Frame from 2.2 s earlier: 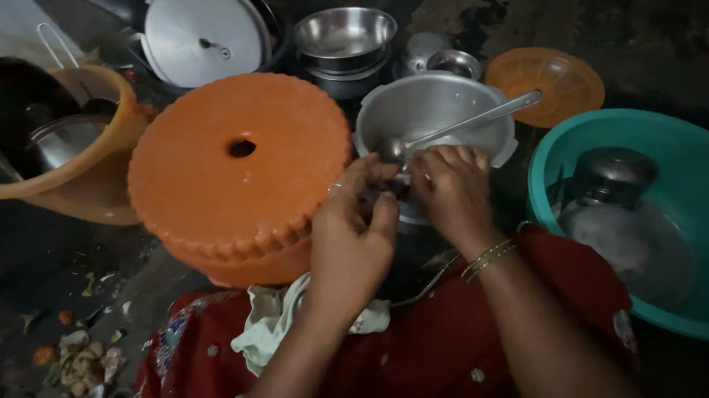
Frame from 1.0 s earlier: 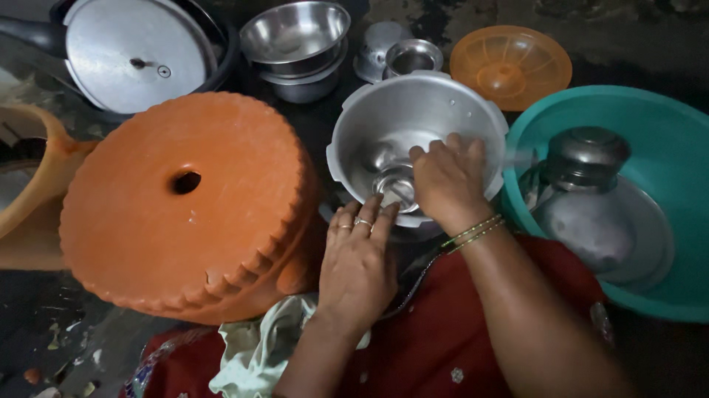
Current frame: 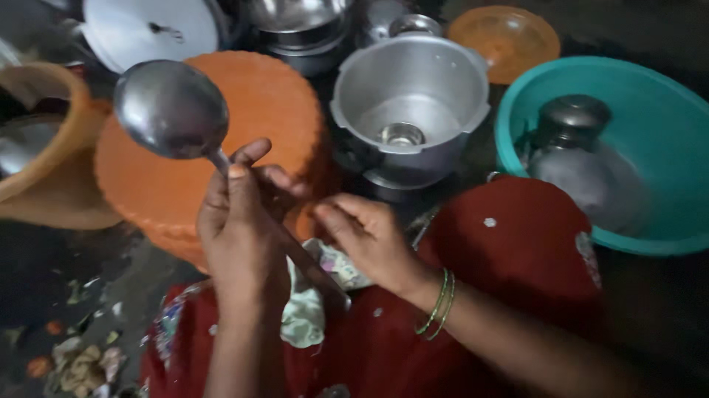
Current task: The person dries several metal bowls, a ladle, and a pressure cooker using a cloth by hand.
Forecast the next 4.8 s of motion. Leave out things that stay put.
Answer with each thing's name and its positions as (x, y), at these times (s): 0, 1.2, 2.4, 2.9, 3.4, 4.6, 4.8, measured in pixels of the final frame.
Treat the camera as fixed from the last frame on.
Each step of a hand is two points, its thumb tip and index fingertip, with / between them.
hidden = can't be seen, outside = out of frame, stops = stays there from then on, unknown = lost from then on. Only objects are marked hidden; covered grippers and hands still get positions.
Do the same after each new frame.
long-handled steel ladle: (227, 168) hidden (225, 211) (226, 211) (119, 210) (461, 14) (704, 9)
pale green cloth: (314, 290) (293, 127) (280, 249) (291, 290) (383, 285) (389, 246) (396, 201)
left hand: (234, 165)/(259, 146) (243, 240)/(234, 254) (123, 170)/(151, 175) (137, 88)/(146, 96) outside (341, 148)/(332, 113) (478, 153)/(453, 101)
right hand: (322, 216)/(313, 215) (182, 242)/(225, 206) (196, 168)/(184, 143) (195, 216)/(211, 227) (306, 236)/(305, 236) (361, 134)/(342, 136) (492, 82)/(465, 103)

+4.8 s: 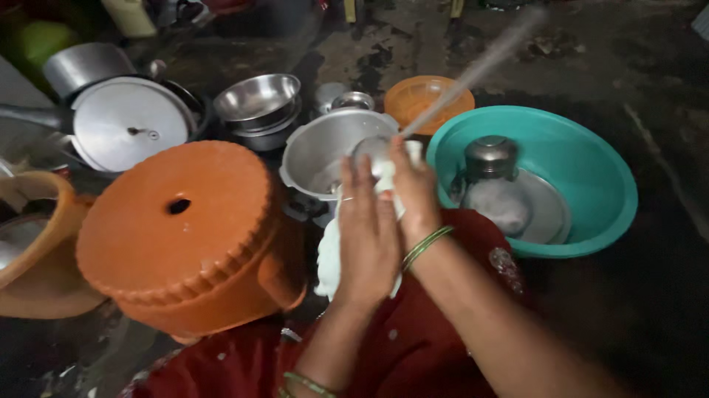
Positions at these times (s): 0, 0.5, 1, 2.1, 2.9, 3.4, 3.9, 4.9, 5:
long-handled steel ladle: (438, 105) (551, 177) (428, 158) stops
pale green cloth: (338, 243) (407, 209) (406, 216) (403, 171) (415, 181) (372, 151) (238, 159) (248, 297) (235, 286)
small steel bowl: (345, 187) (345, 187) (345, 187) (345, 192) (235, 107) (193, 140) (223, 180) (187, 208) (183, 208)
left hand: (383, 196)/(363, 160) (505, 192)/(491, 169) (496, 204)/(484, 186) (374, 204)/(371, 201) (217, 94)/(212, 88) (146, 136)/(161, 124) (184, 156)/(202, 151) (162, 183)/(186, 174) (158, 182)/(181, 174)
right hand: (398, 140)/(385, 157) (502, 168)/(488, 168) (494, 190)/(478, 189) (429, 126)/(427, 117) (441, 126)/(430, 121) (392, 77)/(381, 68) (223, 113)/(223, 104) (223, 248)/(201, 219) (219, 254)/(193, 229)

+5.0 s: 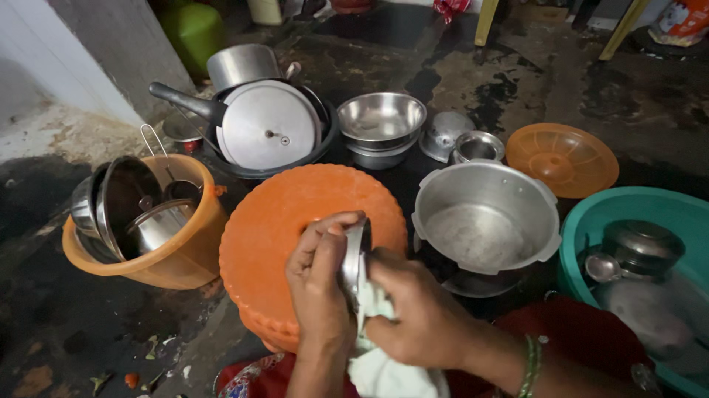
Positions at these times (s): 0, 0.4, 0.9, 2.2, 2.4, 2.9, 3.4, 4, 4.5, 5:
pale green cloth: (388, 359) (359, 295) (450, 298) (374, 274) (402, 260) (376, 262) (407, 276) (410, 289) (396, 281) (373, 352)
small steel bowl: (356, 265) (345, 262) (372, 253) (356, 237) (354, 235) (380, 294) (368, 234) (358, 256) (337, 263) (354, 263)
left hand: (334, 228)/(351, 221) (318, 222)/(344, 213) (345, 252)/(350, 230) (396, 271)/(395, 253) (409, 295)/(410, 277) (394, 315)/(390, 298) (398, 273)/(386, 234) (363, 261)/(337, 218) (306, 236)/(343, 215) (331, 233)/(361, 226)
right hand: (374, 317)/(351, 281) (365, 305)/(351, 277) (426, 250)/(401, 239) (378, 274)/(386, 230) (387, 198)/(379, 189) (375, 236)/(370, 206) (398, 266)/(380, 250) (405, 257)/(388, 234) (385, 319)/(369, 271) (368, 309)/(353, 271)

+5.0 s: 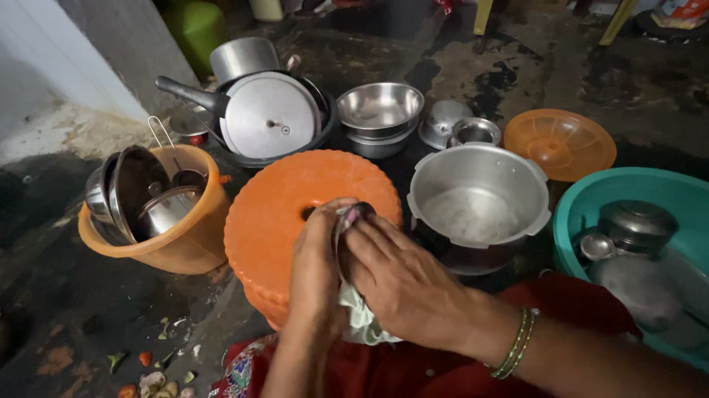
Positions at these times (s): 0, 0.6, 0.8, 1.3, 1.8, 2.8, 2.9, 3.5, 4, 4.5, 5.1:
pale green cloth: (363, 315) (431, 306) (391, 295) (428, 284) (406, 296) (426, 315) (442, 304) (420, 322) (388, 312) (460, 244) (428, 239)
small steel bowl: (347, 238) (362, 251) (363, 213) (385, 217) (337, 230) (372, 247) (379, 248) (380, 238) (367, 234) (378, 218) (384, 225)
left hand: (323, 208)/(352, 203) (363, 269)/(359, 221) (398, 256)/(372, 209) (415, 244)/(370, 181) (296, 203)/(335, 183) (378, 261)/(361, 211) (389, 275)/(364, 207) (357, 222)/(383, 196) (337, 212)/(367, 198) (367, 224)/(379, 218) (380, 238)/(394, 219)
right hand: (359, 277)/(344, 241) (388, 269)/(378, 266) (385, 265)/(375, 255) (407, 267)/(394, 246) (417, 276)/(405, 240) (387, 320)/(374, 265) (409, 295)/(397, 251) (381, 312)/(372, 276) (373, 307)/(372, 270) (403, 237)/(400, 219) (409, 228)/(400, 216)

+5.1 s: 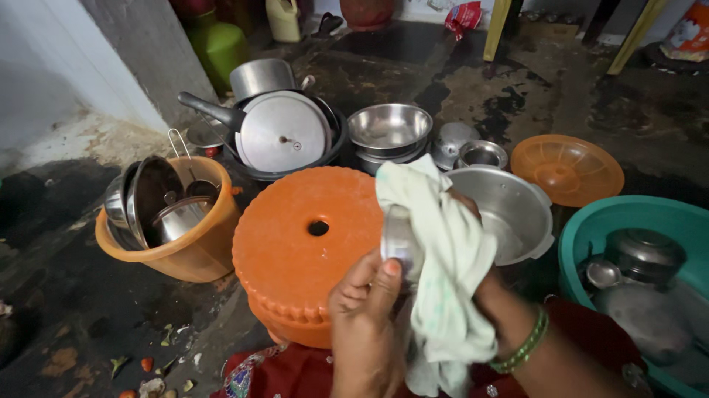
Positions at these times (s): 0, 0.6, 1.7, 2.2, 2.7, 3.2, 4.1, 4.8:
pale green cloth: (441, 265) (461, 313) (394, 329) (393, 380) (428, 352) (420, 338) (412, 348) (419, 343)
small steel bowl: (399, 249) (396, 270) (370, 280) (391, 293) (402, 258) (391, 239) (384, 250) (398, 269)
left hand: (395, 262)/(409, 244) (359, 239)/(381, 228) (349, 250)/(375, 242) (382, 259)/(391, 249) (400, 235)/(405, 209) (368, 203)/(392, 200) (358, 226)/(377, 208) (373, 232)/(400, 229)
right hand: (423, 254)/(415, 241) (434, 258)/(427, 237) (383, 345)/(370, 308) (382, 347)/(375, 296) (407, 309)/(401, 269) (409, 314)/(383, 283) (395, 306)/(388, 284) (404, 300)/(390, 270)

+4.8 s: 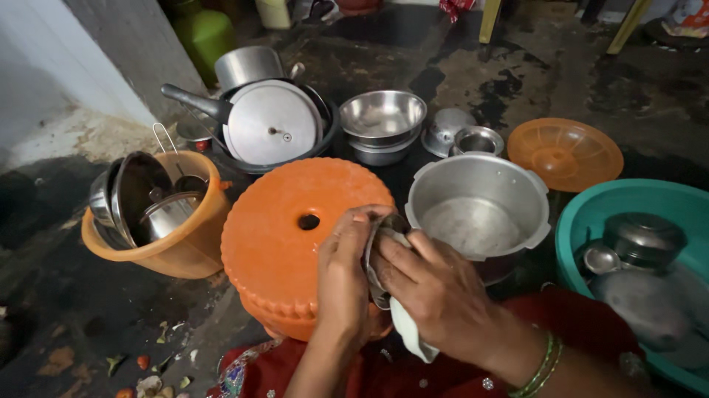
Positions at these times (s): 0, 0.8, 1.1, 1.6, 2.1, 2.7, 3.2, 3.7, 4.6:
pale green cloth: (410, 326) (461, 271) (399, 305) (420, 290) (406, 298) (465, 292) (495, 293) (495, 293) (530, 279)
small steel bowl: (382, 256) (401, 254) (380, 220) (386, 224) (382, 192) (536, 230) (690, 259) (698, 301) hidden
left hand: (355, 218)/(384, 214) (364, 235)/(366, 247) (373, 231)/(389, 226) (375, 228)/(390, 220) (371, 222)/(384, 215) (498, 221)/(507, 214) (667, 277)/(677, 229) (640, 332)/(644, 320) (546, 231)/(557, 227)
right hand: (387, 288)/(373, 257) (453, 190)/(445, 178) (408, 272)/(395, 231) (418, 253)/(417, 195) (404, 276)/(398, 252) (544, 246)/(535, 206) outside (697, 312)/outside (687, 291)/(688, 284)

